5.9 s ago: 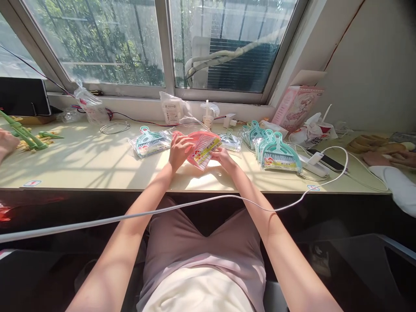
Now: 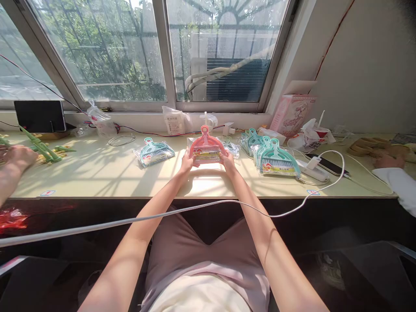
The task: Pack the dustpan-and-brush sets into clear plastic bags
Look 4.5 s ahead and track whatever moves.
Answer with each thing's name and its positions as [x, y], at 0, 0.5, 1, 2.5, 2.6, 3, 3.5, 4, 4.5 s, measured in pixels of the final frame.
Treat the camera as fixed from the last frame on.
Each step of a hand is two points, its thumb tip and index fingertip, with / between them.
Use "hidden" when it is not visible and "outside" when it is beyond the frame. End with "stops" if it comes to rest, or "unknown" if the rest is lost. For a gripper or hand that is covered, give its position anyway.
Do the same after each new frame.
pink dustpan-and-brush set: [207, 149] [180, 151] [151, 153] stops
green dustpan-and-brush set: [231, 149] [231, 149] [231, 149] [199, 143] [200, 143] [203, 149] [210, 147] [201, 148] [195, 146]
clear plastic bag: [207, 147] [179, 150] [150, 153] stops
clear plastic bag: [231, 148] [231, 148] [231, 148] [199, 142] [200, 142] [201, 148] [182, 145] [164, 143] [164, 143]
yellow printed label card: hidden hidden hidden [203, 156] [203, 157] [210, 158] [215, 155] [220, 160] [227, 157]
right hand: [217, 151]/[219, 149] [224, 155]/[223, 151] [230, 148]/[236, 146] unknown

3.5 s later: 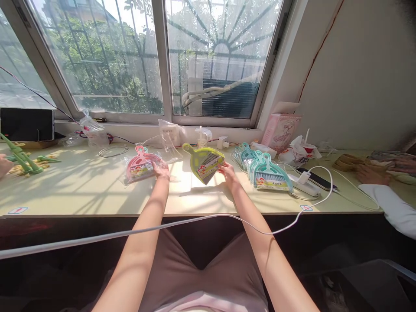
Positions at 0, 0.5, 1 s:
green dustpan-and-brush set: [205, 162] [196, 163] [191, 161]
clear plastic bag: [177, 158] [159, 155] [159, 155]
yellow printed label card: [211, 169] [215, 173] [223, 171]
right hand: [216, 163]/[218, 163] [216, 168]/[222, 168] [233, 160]/[231, 160]

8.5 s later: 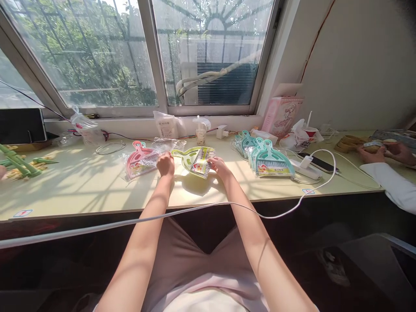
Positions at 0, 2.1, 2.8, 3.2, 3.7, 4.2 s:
green dustpan-and-brush set: [195, 160] [200, 151] [201, 152] [201, 152] [198, 149] [204, 147]
clear plastic bag: [169, 147] [200, 143] [202, 144] [201, 145] [198, 143] [202, 145]
yellow printed label card: [201, 161] [204, 160] [206, 162] [206, 161] [204, 156] [206, 152]
left hand: [171, 157]/[172, 156] [200, 162]/[197, 152] [199, 162]/[195, 154] [198, 162]/[193, 153] [198, 159]/[190, 149] [202, 161]/[205, 157]
right hand: [205, 161]/[208, 158] [211, 154]/[210, 155] [214, 152]/[211, 156] [212, 154]/[212, 157] [204, 153]/[207, 154] [208, 155]/[212, 153]

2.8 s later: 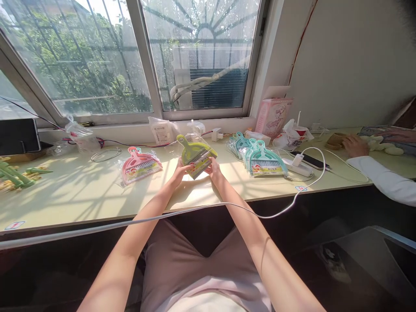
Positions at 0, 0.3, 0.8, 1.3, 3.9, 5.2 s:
green dustpan-and-brush set: [196, 155] [196, 155] [193, 152] [199, 150] [195, 155] [148, 170]
clear plastic bag: [196, 147] [196, 148] [192, 146] [196, 148] [195, 153] [146, 168]
yellow printed label card: [201, 165] [201, 164] [198, 159] [200, 154] [197, 159] [150, 175]
left hand: [194, 165]/[190, 157] [193, 165]/[188, 157] [192, 162]/[185, 153] [197, 163]/[200, 160] [196, 183]/[194, 166] [139, 182]/[135, 179]
right hand: [209, 154]/[206, 159] [207, 156]/[207, 160] [199, 156]/[202, 157] [203, 157]/[206, 155] [208, 158]/[209, 157] [193, 164]/[194, 165]

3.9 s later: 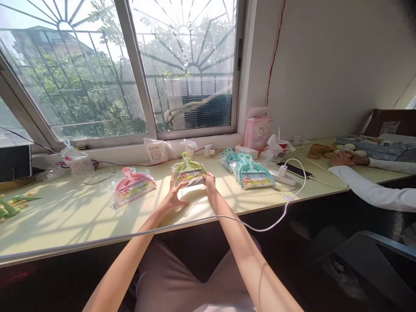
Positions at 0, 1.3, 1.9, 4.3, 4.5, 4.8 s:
green dustpan-and-brush set: [188, 172] [143, 190] [136, 188] stops
teal dustpan-and-brush set: [254, 174] [254, 174] [256, 173] [185, 175] [192, 168] [190, 171]
clear plastic bag: [188, 170] [141, 188] [135, 187] stops
clear plastic bag: hidden [255, 174] [256, 172] [152, 172] [156, 175] [141, 167]
yellow printed label card: [190, 176] [145, 194] [137, 193] stops
left hand: [190, 200]/[188, 183] [133, 203]/[129, 200] unknown
right hand: [201, 174]/[202, 173] [187, 180]/[188, 181] [241, 168]/[237, 163] [196, 176]/[199, 173] [200, 172]/[204, 171] [199, 174]/[202, 171]

